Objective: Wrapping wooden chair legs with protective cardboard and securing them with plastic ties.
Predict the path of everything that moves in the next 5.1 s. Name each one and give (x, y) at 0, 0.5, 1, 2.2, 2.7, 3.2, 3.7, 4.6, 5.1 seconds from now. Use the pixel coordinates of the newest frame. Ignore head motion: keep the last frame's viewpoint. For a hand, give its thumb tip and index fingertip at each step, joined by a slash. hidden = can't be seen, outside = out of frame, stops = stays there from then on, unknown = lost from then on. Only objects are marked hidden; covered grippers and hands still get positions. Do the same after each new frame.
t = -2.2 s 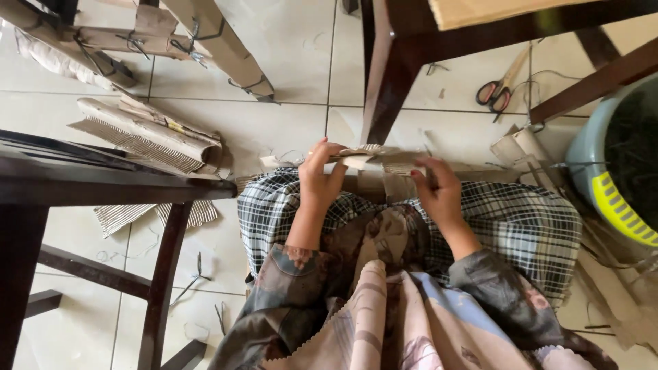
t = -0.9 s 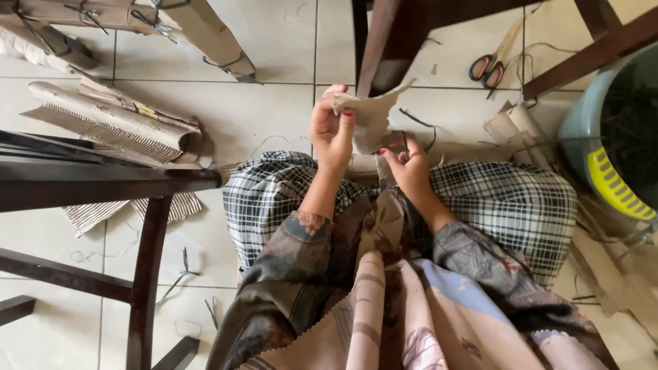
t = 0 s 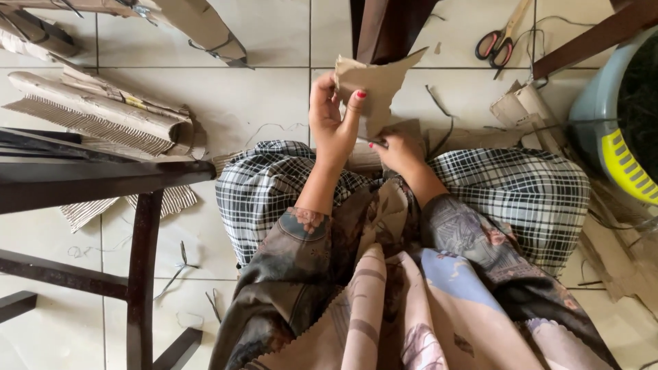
torn brown cardboard wrap: (374, 90) (378, 81) (378, 84) (371, 91) (371, 91) (371, 91) (371, 91) (371, 91) (377, 76)
black plastic tie: (445, 112) (445, 112) (445, 112) (387, 146) (425, 129) (484, 56) (509, 24) (383, 27) (344, 54)
left hand: (365, 90)/(346, 74) (369, 92)/(354, 71) (380, 97)/(353, 65) (370, 136)/(371, 138) (357, 135)/(344, 123) (327, 106)/(319, 92) (319, 96)/(313, 82) (308, 59)/(308, 38) (297, 73)/(300, 49)
right hand: (370, 146)/(376, 136) (383, 127)/(381, 121) (402, 148)/(407, 127) (395, 156)/(390, 147) (484, 131)/(490, 120) (548, 93)/(557, 89) (551, 75)/(561, 67) (419, 73)/(456, 15) (360, 39)/outside

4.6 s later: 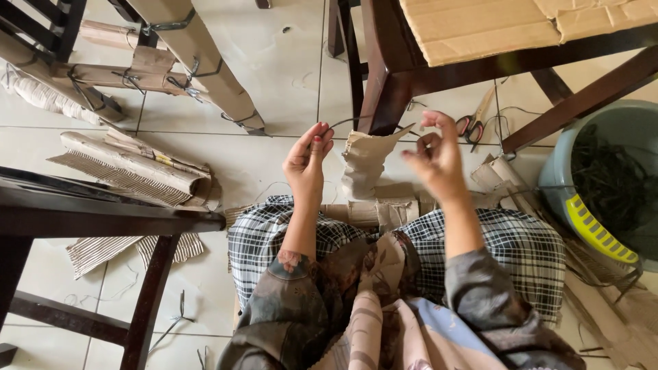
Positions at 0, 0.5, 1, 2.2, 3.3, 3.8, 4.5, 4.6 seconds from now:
torn brown cardboard wrap: (365, 159) (369, 152) (376, 155) (387, 160) (373, 158) (370, 159) stops
black plastic tie: (372, 118) (345, 135) (369, 149) (406, 165) (399, 166) (376, 161) (376, 146) (375, 144)
left hand: (316, 138)/(317, 124) (307, 148)/(311, 131) (369, 181)/(388, 176) (388, 166)/(394, 160) (389, 159)/(402, 158) (381, 149)/(390, 142) (375, 171)/(371, 164) (379, 170)/(377, 163)
right hand: (402, 150)/(425, 112) (356, 126)/(425, 100) (362, 137)/(428, 103) (395, 160)/(398, 163) (389, 181)/(388, 186) (387, 162)/(390, 159) (389, 159)/(384, 163) (386, 161)/(381, 164)

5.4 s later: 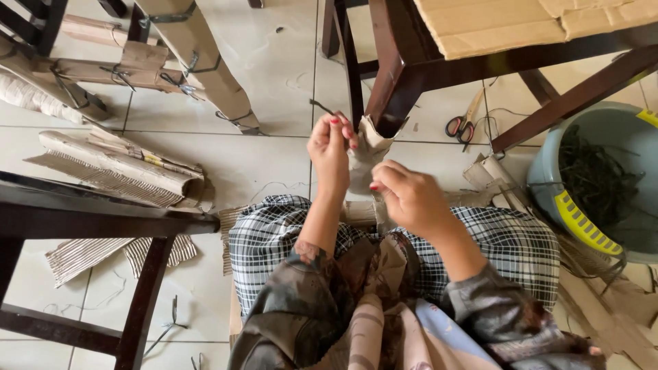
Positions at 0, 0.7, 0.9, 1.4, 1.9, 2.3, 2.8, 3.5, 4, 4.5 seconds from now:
black plastic tie: (352, 142) (350, 141) (347, 141) (372, 148) (369, 140) (363, 140) (364, 140) (362, 139) (360, 145) (360, 146)
left hand: (331, 116)/(342, 122) (322, 137)/(335, 131) (355, 144)/(358, 143) (363, 148)/(364, 146) (361, 142)/(361, 149) (354, 144)/(346, 122) (353, 144)/(346, 136) (361, 149)/(341, 134) (347, 146)/(333, 155) (340, 124)/(330, 133)
right hand: (372, 179)/(377, 187) (370, 155)/(379, 165) (368, 158)/(379, 165) (371, 166)/(375, 175) (362, 153)/(362, 149) (369, 148)/(361, 146) (367, 142)/(361, 144) (366, 145)/(366, 148) (360, 149)/(363, 151) (371, 150)/(373, 151)

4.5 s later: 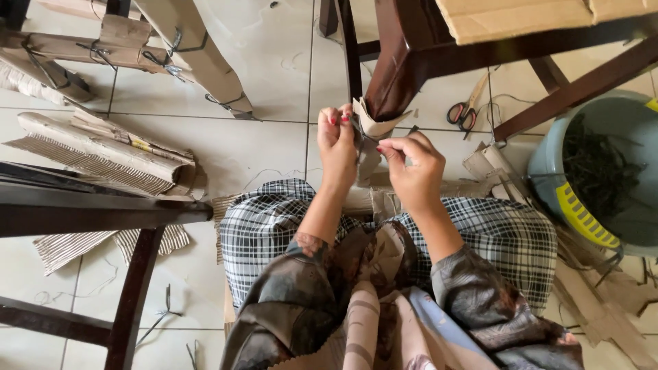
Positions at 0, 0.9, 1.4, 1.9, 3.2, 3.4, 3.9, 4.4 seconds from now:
black plastic tie: (365, 137) (365, 127) (365, 127) (353, 147) (356, 131) stops
creased brown cardboard strip: hidden (385, 206) (385, 206) (385, 206) (378, 217) (383, 203) (384, 190) (400, 167)
left hand: (345, 114)/(335, 123) (371, 234)/(362, 231) (362, 216)/(359, 208) (351, 141)/(349, 144) (376, 224)/(364, 205) (382, 220)/(371, 198) (382, 193)/(366, 193) (378, 213)/(365, 190)
right hand: (378, 142)/(380, 143) (386, 246)/(388, 244) (377, 249)/(382, 252) (374, 210)/(368, 210) (387, 211)/(389, 208) (398, 188)/(401, 184) (390, 193)/(395, 191) (411, 163)/(419, 168)

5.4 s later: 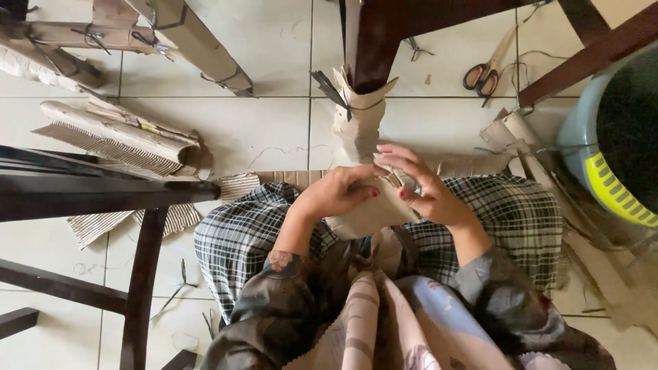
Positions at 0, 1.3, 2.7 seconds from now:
creased brown cardboard strip: (374, 206) (366, 175) (398, 95)
left hand: (373, 194)/(382, 177) (341, 144)/(347, 140) (371, 112)/(350, 96)
right hand: (395, 193)/(377, 158) (403, 166)/(404, 166) (403, 104)/(420, 107)

